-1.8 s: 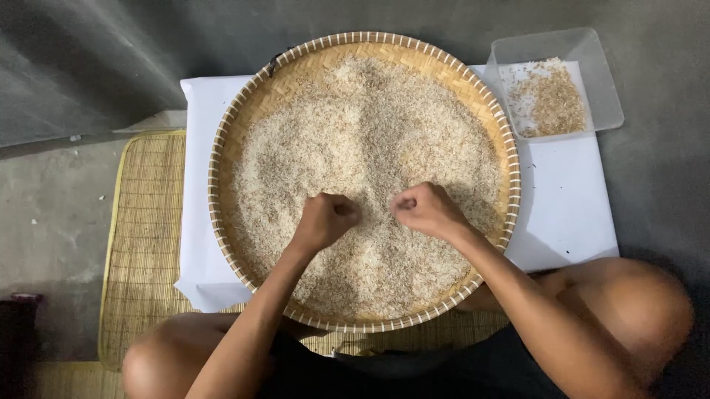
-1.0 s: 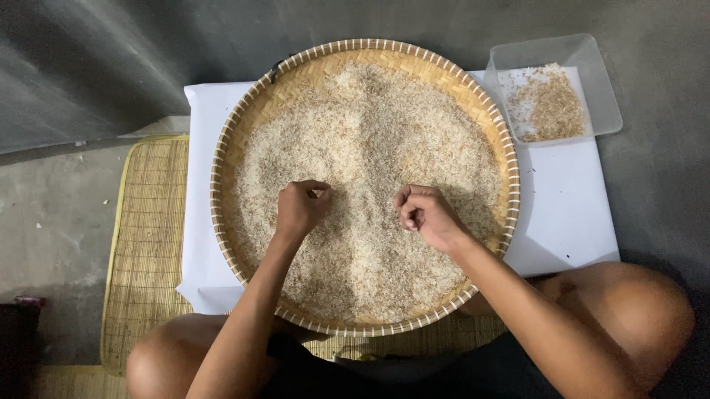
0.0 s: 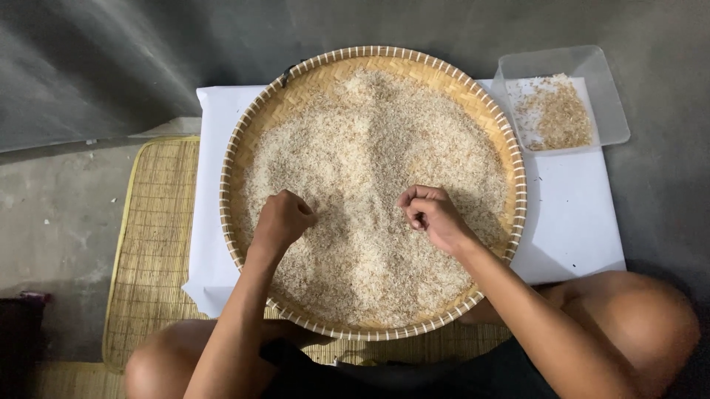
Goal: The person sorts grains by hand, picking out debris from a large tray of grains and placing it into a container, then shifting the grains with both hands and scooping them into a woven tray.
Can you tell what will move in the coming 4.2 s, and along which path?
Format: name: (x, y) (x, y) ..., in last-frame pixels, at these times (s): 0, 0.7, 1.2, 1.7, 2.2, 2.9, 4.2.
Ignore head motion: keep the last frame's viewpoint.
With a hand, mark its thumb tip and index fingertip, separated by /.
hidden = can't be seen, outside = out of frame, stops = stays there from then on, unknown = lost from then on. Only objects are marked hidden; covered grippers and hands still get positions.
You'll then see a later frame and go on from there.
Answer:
left hand: (313, 220)/(312, 218) (314, 207)/(308, 209) (310, 208)/(311, 203) (300, 191)/(307, 193) (310, 198)/(313, 199) (310, 188)/(319, 187) (330, 174)/(338, 174)

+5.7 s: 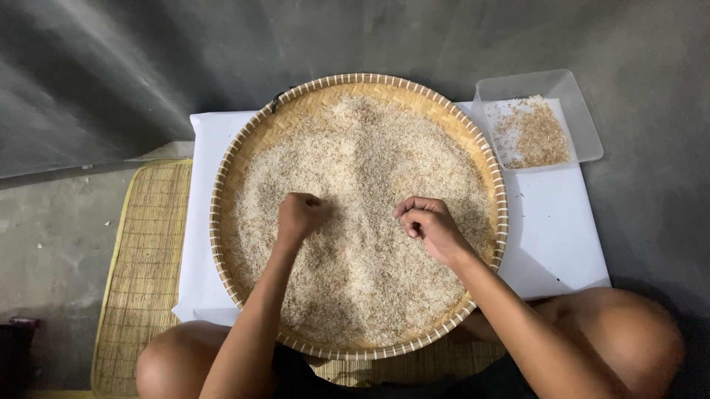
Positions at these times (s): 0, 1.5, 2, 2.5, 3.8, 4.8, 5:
left hand: (327, 209)/(325, 211) (332, 193)/(328, 211) (331, 190)/(327, 207) (330, 191)/(325, 207) (330, 189)/(325, 204) stops
right hand: (403, 217)/(395, 210) (387, 239)/(382, 236) (385, 241)/(382, 236) (403, 229)/(401, 227) (401, 209)/(400, 208) (395, 226)/(390, 222) (405, 212)/(401, 207)

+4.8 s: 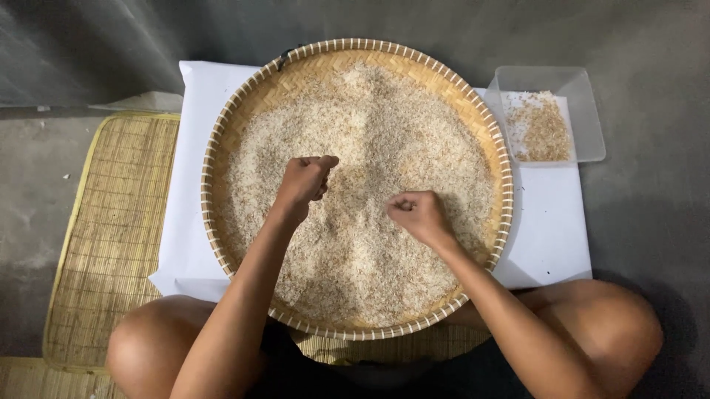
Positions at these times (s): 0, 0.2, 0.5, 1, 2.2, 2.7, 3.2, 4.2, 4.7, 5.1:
right hand: (393, 211)/(388, 207) (406, 197)/(402, 193) (380, 227)/(379, 223) (416, 199)/(409, 198) (408, 207)/(401, 206) (391, 232)/(389, 231) (389, 227)/(388, 229) (406, 212)/(397, 211) (387, 216)/(385, 217) (423, 173)/(426, 187)

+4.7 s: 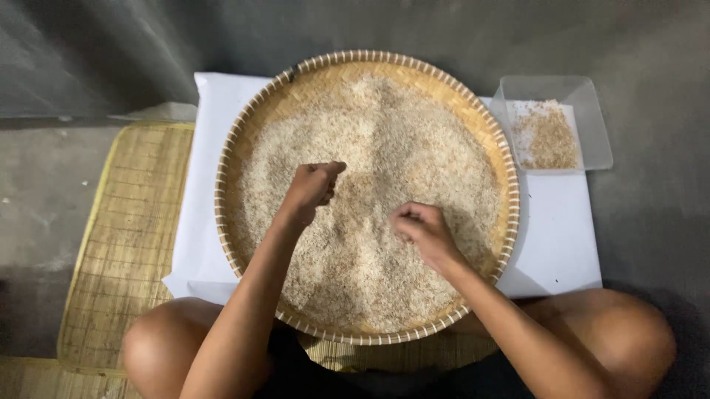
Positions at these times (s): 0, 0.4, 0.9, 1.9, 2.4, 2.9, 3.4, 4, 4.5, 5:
pile of rice grains: (368, 203) (368, 203) (368, 203) (362, 198) (363, 213) (360, 197) (364, 187) (364, 198) (365, 190) (359, 209)
left hand: (339, 170)/(334, 185) (336, 160)/(336, 177) (579, 62)/(534, 73) (336, 202)/(334, 188) (336, 141)/(336, 149) (321, 108)/(310, 110) (354, 68)/(356, 64) (318, 76)/(326, 76) (373, 78)/(385, 93) (359, 198)/(371, 195)
right hand: (391, 220)/(389, 220) (426, 176)/(429, 190) (601, 71)/(606, 65) (394, 206)/(400, 191) (387, 156)/(386, 154) (400, 121)/(404, 105) (384, 73)/(385, 64) (408, 98)/(399, 94) (377, 100)/(372, 123) (375, 201)/(389, 216)

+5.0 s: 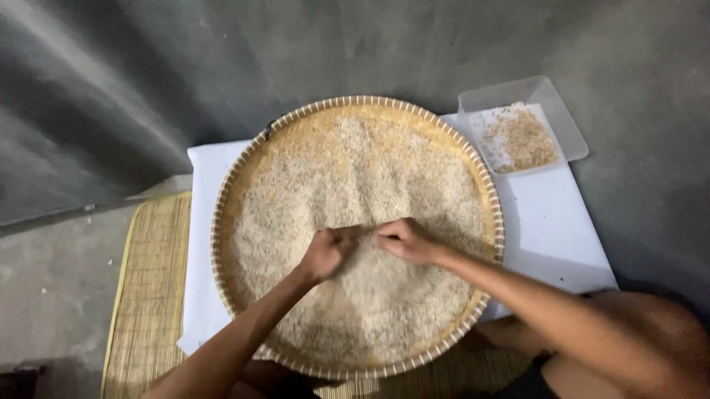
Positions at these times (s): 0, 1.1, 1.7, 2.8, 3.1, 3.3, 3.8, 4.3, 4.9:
pile of rice grains: (359, 250) (356, 237) (355, 229) (365, 235) (365, 223) (364, 221) (363, 240) (356, 251) (362, 242)
left hand: (356, 241)/(369, 236) (309, 234)/(305, 199) (291, 227)/(273, 212) (294, 166)/(289, 159) (315, 134)/(316, 130) (345, 133)/(345, 128) (344, 192)/(354, 195) (373, 338)/(366, 267) (335, 236)/(340, 193)
right hand: (374, 240)/(390, 253) (401, 209)/(400, 177) (426, 201)/(434, 180) (401, 149)/(416, 131) (385, 117)/(379, 144) (365, 128)/(359, 122) (388, 184)/(385, 184) (399, 326)/(381, 254) (394, 220)/(383, 185)

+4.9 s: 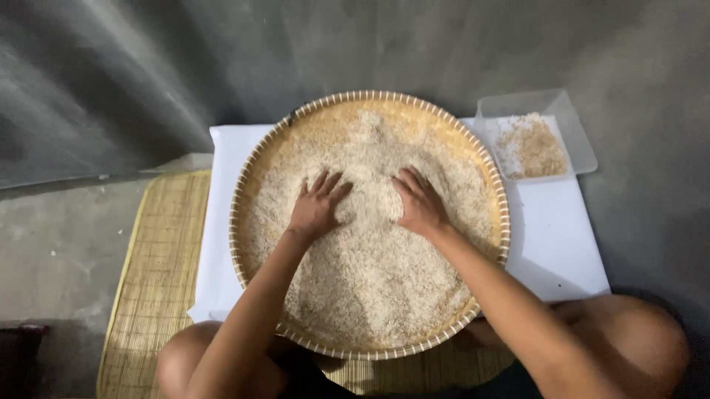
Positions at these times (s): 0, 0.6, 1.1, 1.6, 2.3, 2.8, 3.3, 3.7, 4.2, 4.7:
pile of rice grains: (369, 233) (367, 233) (368, 222) stops
left hand: (342, 225)/(352, 184) (336, 242)/(332, 203) (335, 233)/(336, 234) (342, 235)/(346, 240) (344, 224)/(352, 224) (351, 249)/(354, 248) (356, 241)/(354, 241) (354, 255)/(354, 255) (357, 246)/(355, 244) (349, 229)/(356, 229)
right hand: (400, 215)/(393, 180) (411, 231)/(400, 198) (400, 229)/(386, 221) (393, 229)/(384, 225) (380, 238)/(379, 233) (390, 222)/(385, 219) (372, 244)/(372, 245) (386, 242)/(373, 241) (386, 240)/(383, 238) (377, 254)/(376, 256)

